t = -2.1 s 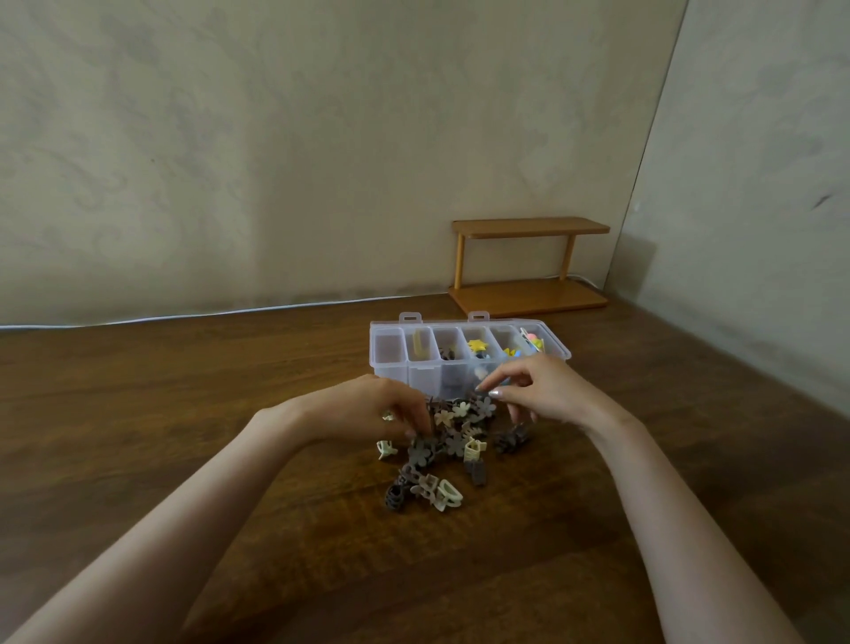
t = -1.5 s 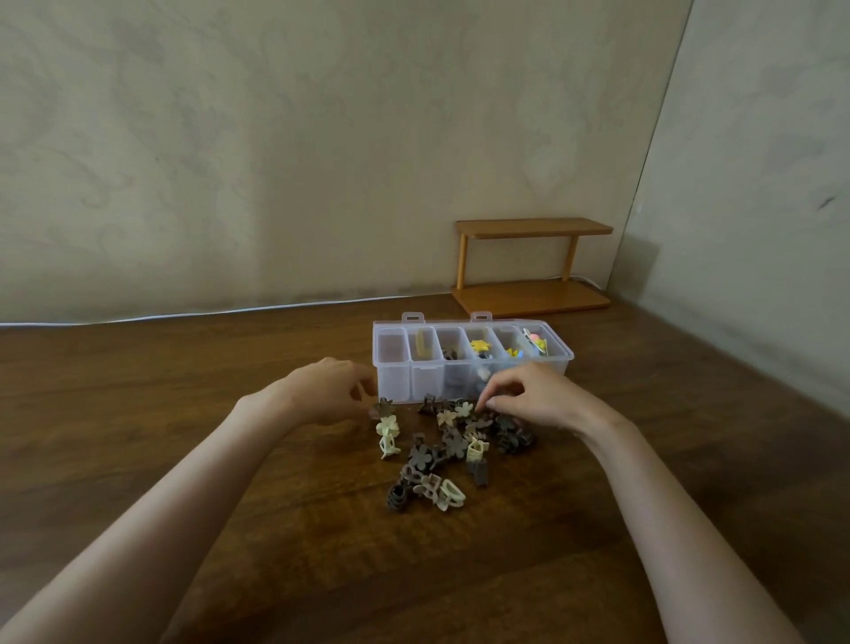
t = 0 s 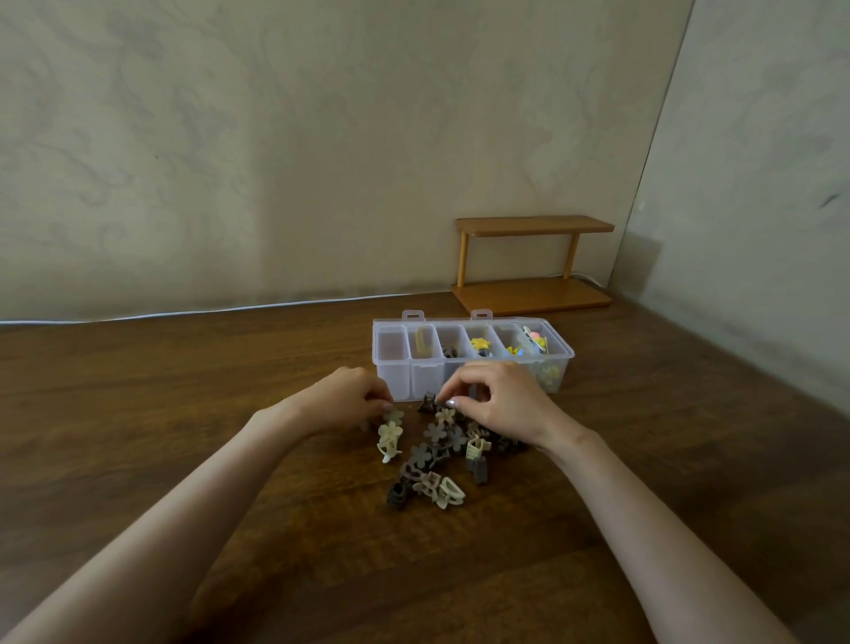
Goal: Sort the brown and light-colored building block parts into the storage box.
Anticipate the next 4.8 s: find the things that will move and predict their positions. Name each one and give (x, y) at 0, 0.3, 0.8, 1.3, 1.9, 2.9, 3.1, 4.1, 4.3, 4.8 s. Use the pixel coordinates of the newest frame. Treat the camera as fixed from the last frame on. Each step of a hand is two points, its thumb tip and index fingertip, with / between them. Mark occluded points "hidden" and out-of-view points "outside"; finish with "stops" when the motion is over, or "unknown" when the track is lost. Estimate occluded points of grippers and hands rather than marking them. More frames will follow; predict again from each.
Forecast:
tan flower clip: (393, 416) (403, 404) (420, 341) hidden hidden hidden hidden hidden hidden hidden
brown flower clip: (436, 433) (431, 434) (452, 384) (453, 352) hidden hidden hidden hidden hidden hidden
dark brown flower clip: (428, 404) (428, 404) (428, 404) (428, 404) hidden (416, 395) (415, 381) hidden hidden hidden
left hand: (393, 404)/(395, 408) (406, 401)/(401, 398) (422, 334)/(415, 324) (385, 355)/(387, 348) (423, 405)/(449, 388) (413, 406)/(423, 385) (412, 382)/(418, 368) (390, 370)/(393, 361) (410, 389)/(408, 381) (437, 423)/(438, 406)
right hand: (447, 400)/(438, 401) (427, 436)/(422, 424) (448, 392)/(446, 375) (466, 355)/(456, 342) (464, 342)/(450, 332) (448, 399)/(447, 395) (441, 398)/(441, 394) (449, 389)/(445, 389) (450, 390)/(447, 390) (463, 388)/(451, 388)

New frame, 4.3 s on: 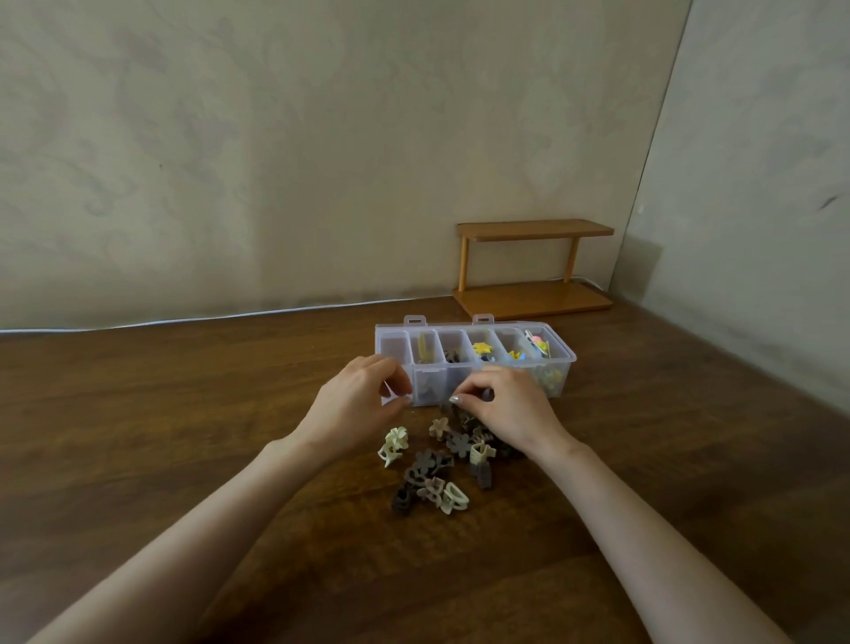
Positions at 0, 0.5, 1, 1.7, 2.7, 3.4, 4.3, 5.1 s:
cream flower clip: (396, 437) (396, 437) (396, 437) (396, 437) (405, 440) (424, 384) (421, 356) (421, 356)
cream arched claw clip: (389, 454) (389, 454) (389, 454) (389, 454) (387, 440) (386, 403) (396, 418) (402, 440)
beige flower clip: (440, 428) (434, 429) (419, 343) hidden hidden hidden hidden hidden
beige flower clip: hidden hidden (461, 419) (447, 390) (426, 354) hidden hidden hidden
left hand: (413, 395)/(411, 387) (440, 428)/(441, 411) (423, 348)/(413, 337) (401, 411)/(388, 396) (411, 452)/(411, 428) (407, 413)/(402, 388) (394, 407)/(402, 406) (409, 430)/(414, 423)
right hand: (452, 395)/(450, 395) (465, 393)/(454, 393) (459, 408)/(458, 405) (458, 385)/(455, 382) (439, 343)/(431, 345) (420, 385)/(424, 368) (450, 333)/(438, 328) (489, 409)/(472, 416)

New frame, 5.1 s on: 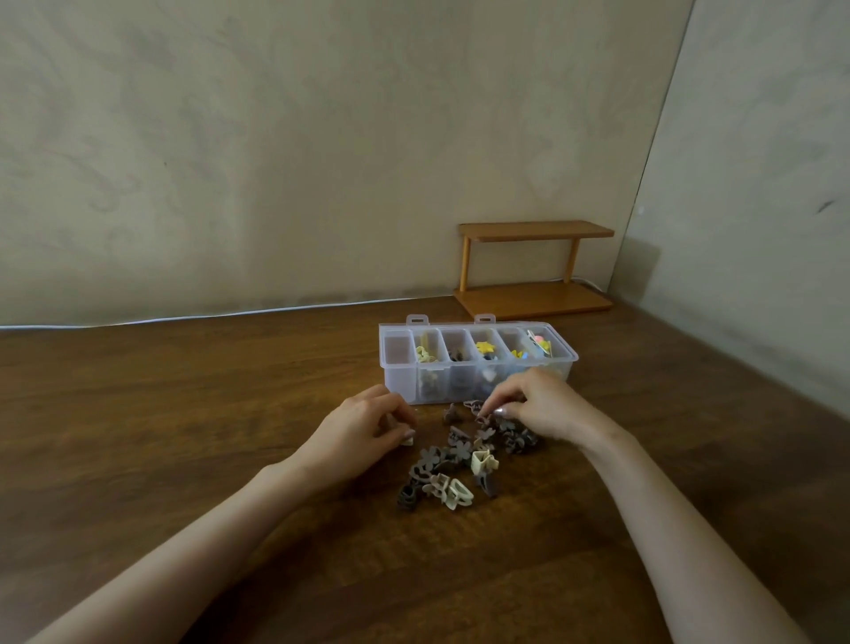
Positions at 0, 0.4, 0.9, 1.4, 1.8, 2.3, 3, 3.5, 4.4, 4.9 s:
taupe flower clip: hidden hidden hidden (475, 394) (428, 338) hidden hidden hidden hidden hidden
dark brown flower clip: hidden hidden (514, 443) (514, 443) (513, 443) (504, 418) (468, 381) (421, 328) (430, 354) hidden
left hand: (414, 427)/(419, 420) (413, 420)/(420, 414) (440, 420)/(445, 414) (478, 399)/(473, 387) (426, 326)/(422, 325) (430, 355)/(445, 349) (472, 387)/(466, 363) (423, 330)/(415, 314) (416, 335)/(445, 330) (463, 334)/(455, 334)
right hand: (492, 407)/(476, 413) (491, 418)/(470, 411) (501, 416)/(492, 412) (480, 397)/(481, 387) (517, 437)/(502, 420) (506, 426)/(498, 406) (480, 385)/(475, 377) (483, 383)/(482, 384) stops

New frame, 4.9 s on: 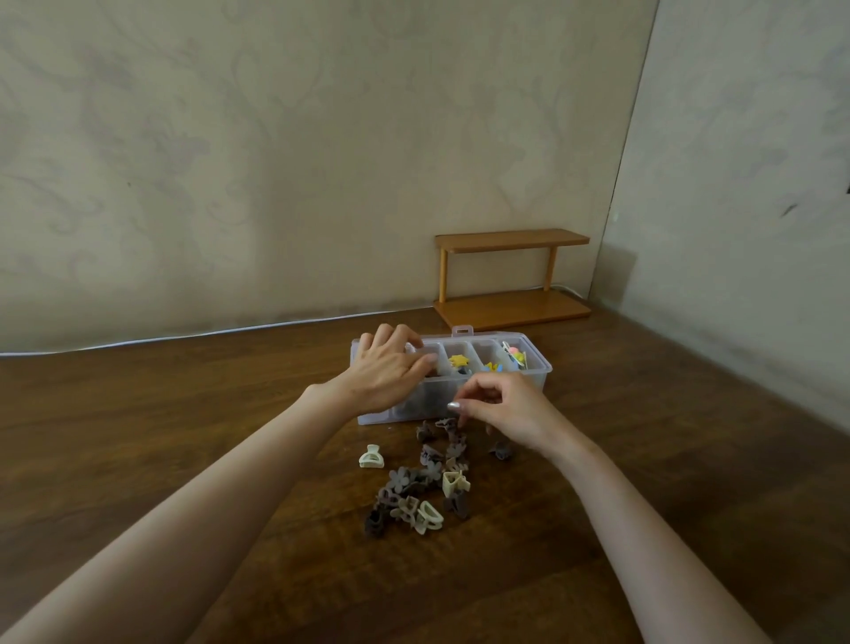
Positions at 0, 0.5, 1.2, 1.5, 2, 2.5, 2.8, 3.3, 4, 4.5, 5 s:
cream square claw clip: (456, 483) (456, 483) (450, 479) (439, 484) (440, 481) (423, 396) (424, 383) (426, 364) stops
brown flower clip: hidden hidden hidden hidden hidden hidden hidden (441, 448) (445, 425) (393, 341) (401, 367)
left hand: (434, 349)/(428, 349) (431, 344)/(427, 352) (409, 417)/(419, 402) (431, 453)/(433, 443) (440, 479)/(443, 463) (423, 401)/(421, 385) (432, 334)/(419, 324) (389, 364)/(392, 356) (446, 441)/(439, 410) (403, 347)/(393, 332) (395, 345)/(407, 345)
right hand: (453, 404)/(450, 404) (451, 408)/(448, 405) (443, 473)/(444, 463) (444, 448)/(447, 444) (452, 447)/(444, 440) (444, 460)/(436, 449) (443, 460)/(434, 450) (445, 437)/(440, 435) (451, 414)/(442, 405) (455, 407)/(446, 403) (456, 404)/(448, 401)

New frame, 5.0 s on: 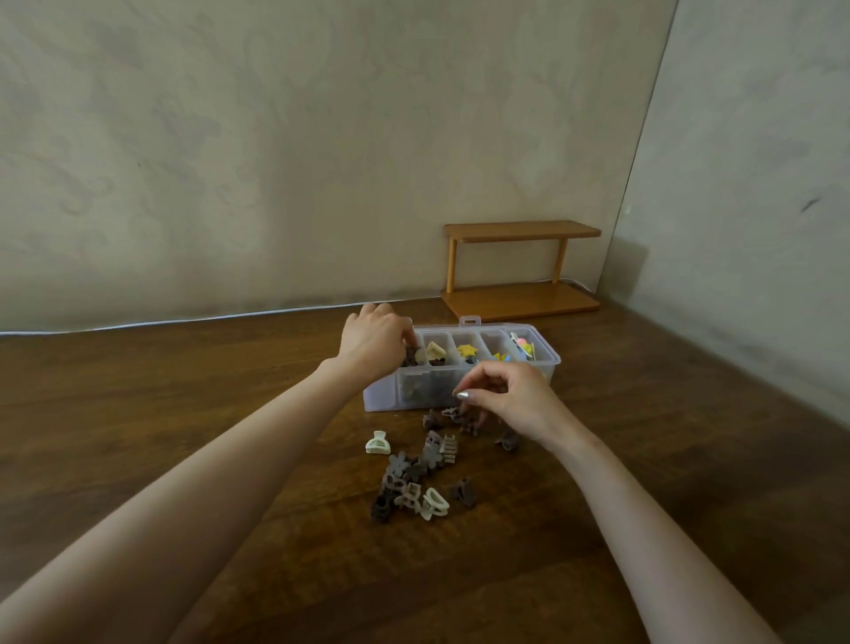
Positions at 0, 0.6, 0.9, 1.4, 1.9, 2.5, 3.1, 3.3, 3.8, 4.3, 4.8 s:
gray-brown flower clip: (430, 457) (430, 457) (430, 457) (430, 457) (432, 449) (399, 339) (407, 356) hidden hidden hidden hidden
dark olive flower clip: (414, 470) (414, 470) (414, 470) (414, 470) (414, 470) (414, 470) (414, 470) (414, 470) (415, 463) (415, 454) (415, 380)
left hand: (404, 333)/(416, 333) (398, 352)/(408, 343) (404, 377)/(416, 380) (432, 457)/(433, 439) (445, 458)/(440, 431) (402, 342)/(402, 325) (375, 342)/(407, 356) (381, 344)/(410, 356) (383, 360)/(403, 352) (422, 450)/(412, 432) (420, 380)/(422, 372)
right hand: (464, 393)/(456, 390) (474, 435)/(459, 417) (479, 426)/(455, 413) (462, 430)/(447, 413) (451, 440)/(447, 425) (446, 429)/(444, 422) (445, 428)/(441, 422) (443, 428)/(440, 423) (420, 460)/(409, 444) (418, 457)/(415, 439) (439, 407)/(440, 406)

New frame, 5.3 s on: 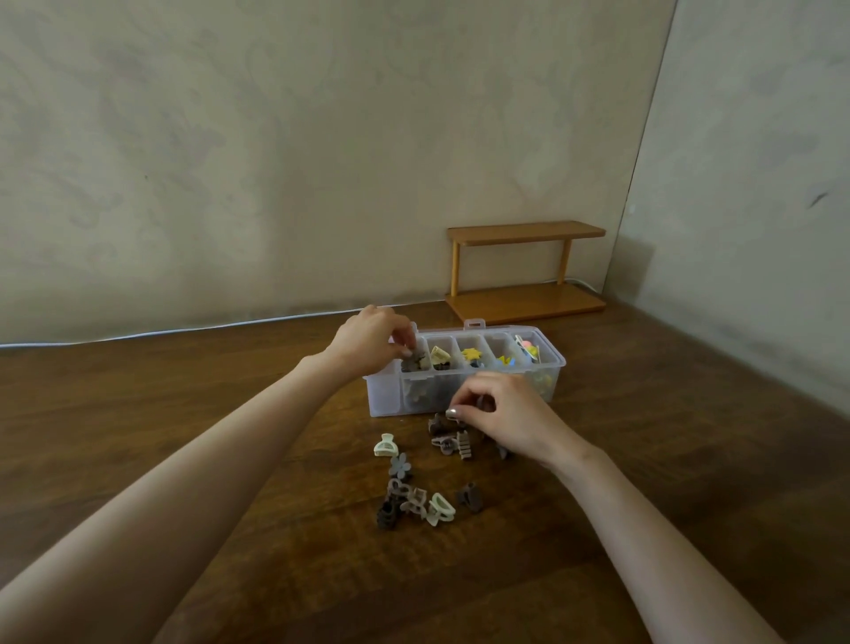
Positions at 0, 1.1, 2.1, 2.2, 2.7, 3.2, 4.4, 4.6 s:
gray flower clip: (400, 466) (400, 466) (400, 466) (400, 466) (410, 429) (413, 349) (412, 359) (412, 359)
left hand: (409, 348)/(412, 344) (394, 347)/(425, 357) (393, 397)/(406, 377) (401, 432)/(414, 416) (411, 425)/(411, 418) (413, 329)/(410, 328) (394, 371)/(394, 366) (408, 454)/(408, 437)

